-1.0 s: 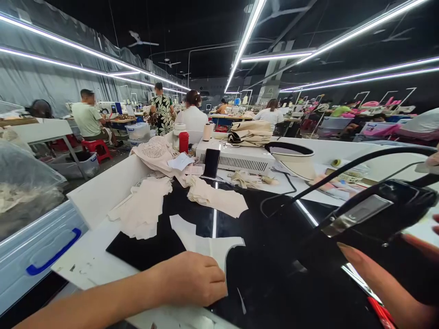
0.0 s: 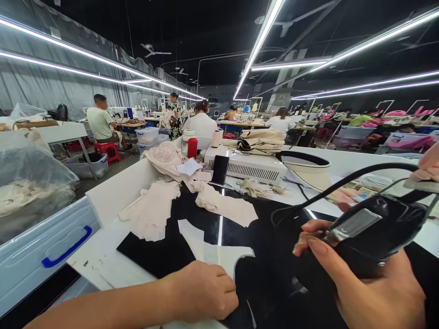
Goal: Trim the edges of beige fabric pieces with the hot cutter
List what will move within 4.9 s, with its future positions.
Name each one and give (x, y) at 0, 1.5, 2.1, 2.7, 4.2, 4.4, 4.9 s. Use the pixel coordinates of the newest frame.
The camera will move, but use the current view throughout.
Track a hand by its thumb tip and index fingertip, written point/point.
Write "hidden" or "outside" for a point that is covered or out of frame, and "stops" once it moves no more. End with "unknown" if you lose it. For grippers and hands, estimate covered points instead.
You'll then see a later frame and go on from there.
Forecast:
black handheld hot cutter: (364, 239) (323, 256) (325, 262) (312, 258) stops
left hand: (224, 291)/(220, 301) (229, 294)/(227, 292) (219, 289)/(225, 297) (222, 292)/(228, 302) (230, 286)/(235, 295) (228, 287)/(235, 300) (229, 297)/(235, 300)
right hand: (302, 226)/(322, 219) (279, 246)/(294, 221) (280, 256)/(298, 227) (264, 252)/(289, 228) (260, 251)/(287, 238) stops

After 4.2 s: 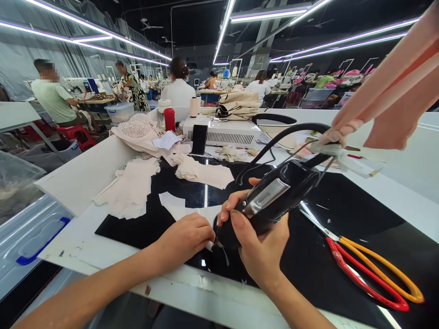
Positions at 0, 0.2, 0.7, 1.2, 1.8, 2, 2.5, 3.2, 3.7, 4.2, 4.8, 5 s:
black handheld hot cutter: (269, 202) (269, 203) (269, 202) (269, 202) (272, 199) (269, 201) (270, 201) (265, 202) (267, 214) (275, 204) stops
curved pale beige fabric piece: (192, 216) (192, 216) (192, 217) (192, 216) (190, 217) (190, 217) (192, 217) (192, 218) (190, 228) (191, 233) stops
left hand: (208, 237)/(212, 243) (207, 239)/(212, 247) (207, 246)/(213, 247) (209, 242)/(210, 247) (204, 246)/(210, 246) (205, 247)/(211, 246) (207, 247)/(213, 246) (210, 248)/(214, 247) (208, 263)/(207, 258) (196, 281)/(204, 272) (200, 256)/(201, 252) (200, 256)/(199, 252)
right hand: (227, 206)/(249, 191) (227, 206)/(249, 191) (227, 205)/(250, 190) (228, 205)/(249, 194) (229, 201)/(252, 182) (229, 201)/(252, 185) (230, 202)/(250, 196) (229, 202)/(249, 188) (231, 211)/(247, 192) (239, 202)/(255, 184) (236, 199)/(257, 181) (239, 199)/(258, 182)

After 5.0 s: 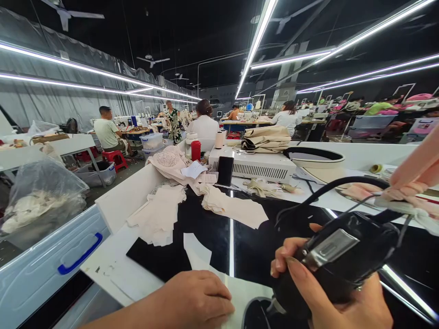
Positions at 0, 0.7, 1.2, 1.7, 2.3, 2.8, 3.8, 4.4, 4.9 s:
black handheld hot cutter: (338, 261) (338, 263) (352, 244) (341, 245) (344, 241) (348, 245) (339, 241) stops
curved pale beige fabric piece: (224, 283) (224, 283) (222, 288) (212, 287) (214, 286) (211, 287) (208, 283) stops
left hand: (233, 318)/(231, 312) (234, 317)/(234, 311) (215, 292)/(227, 302) (254, 292)/(258, 301) (272, 310)/(255, 299) (262, 293)/(253, 297) (259, 288)/(257, 301) stops
right hand: (284, 248)/(307, 230) (284, 248)/(306, 233) (296, 237)/(323, 236) (292, 235)/(315, 235) (294, 230)/(314, 218) (291, 235)/(317, 235) (287, 236)/(314, 240) stops

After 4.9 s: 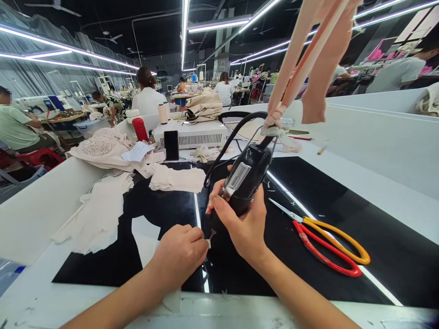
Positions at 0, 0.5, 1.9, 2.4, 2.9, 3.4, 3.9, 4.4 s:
black handheld hot cutter: (242, 185) (243, 184) (248, 193) (254, 192) (260, 192) (256, 193) (249, 188) (246, 190)
curved pale beige fabric piece: (161, 254) (161, 254) (174, 248) (177, 247) (177, 250) (171, 255) (172, 257) (174, 260)
left hand: (203, 240)/(203, 251) (203, 240)/(202, 251) (205, 243)/(199, 247) (200, 244)/(198, 248) (200, 245)/(198, 251) (195, 248)/(199, 253) (192, 249)/(201, 253) (196, 253)/(206, 254)
right hand: (210, 192)/(228, 187) (210, 193)/(228, 187) (216, 190)/(235, 173) unknown

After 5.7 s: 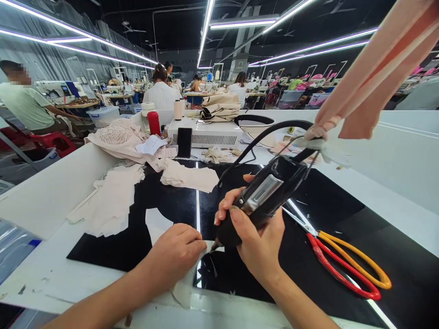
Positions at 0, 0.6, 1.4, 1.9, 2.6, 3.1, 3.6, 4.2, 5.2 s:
black handheld hot cutter: (264, 199) (281, 201) (280, 208) (283, 207) (283, 208) (283, 208) (274, 199) (270, 198) (261, 192)
curved pale beige fabric piece: (176, 250) (178, 251) (185, 245) (184, 233) (183, 227) (183, 227) (184, 232) (188, 236) (192, 241)
left hand: (201, 244)/(205, 249) (199, 243)/(205, 249) (175, 247)/(193, 252) (185, 239)/(195, 245) (197, 249)/(197, 244) (215, 293)/(212, 245) (219, 307)/(216, 252) (225, 315)/(221, 259) (233, 326)/(228, 264)
right hand: (229, 202)/(246, 183) (241, 201)/(259, 181) (241, 206)/(260, 188) (238, 207)/(261, 189) (235, 209)/(259, 192) (235, 210)/(257, 196) (233, 199)/(252, 193) (231, 198)/(253, 185) (226, 195)/(244, 189)

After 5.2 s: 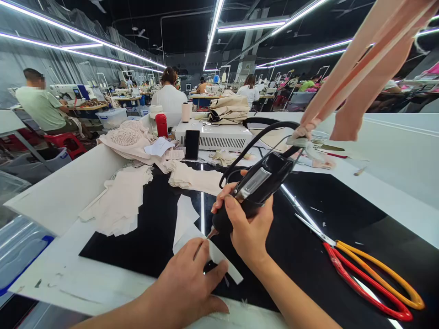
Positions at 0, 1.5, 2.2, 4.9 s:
black handheld hot cutter: (255, 190) (272, 196) (270, 197) (294, 223)
curved pale beige fabric piece: (190, 235) (188, 227) (192, 231) (190, 249)
left hand: (228, 320)/(226, 261) (237, 322)/(241, 310) (184, 237)/(189, 236) (210, 259)/(211, 271)
right hand: (223, 192)/(241, 187) (236, 196)/(252, 191) (238, 195)/(252, 181) (250, 215)/(268, 196)

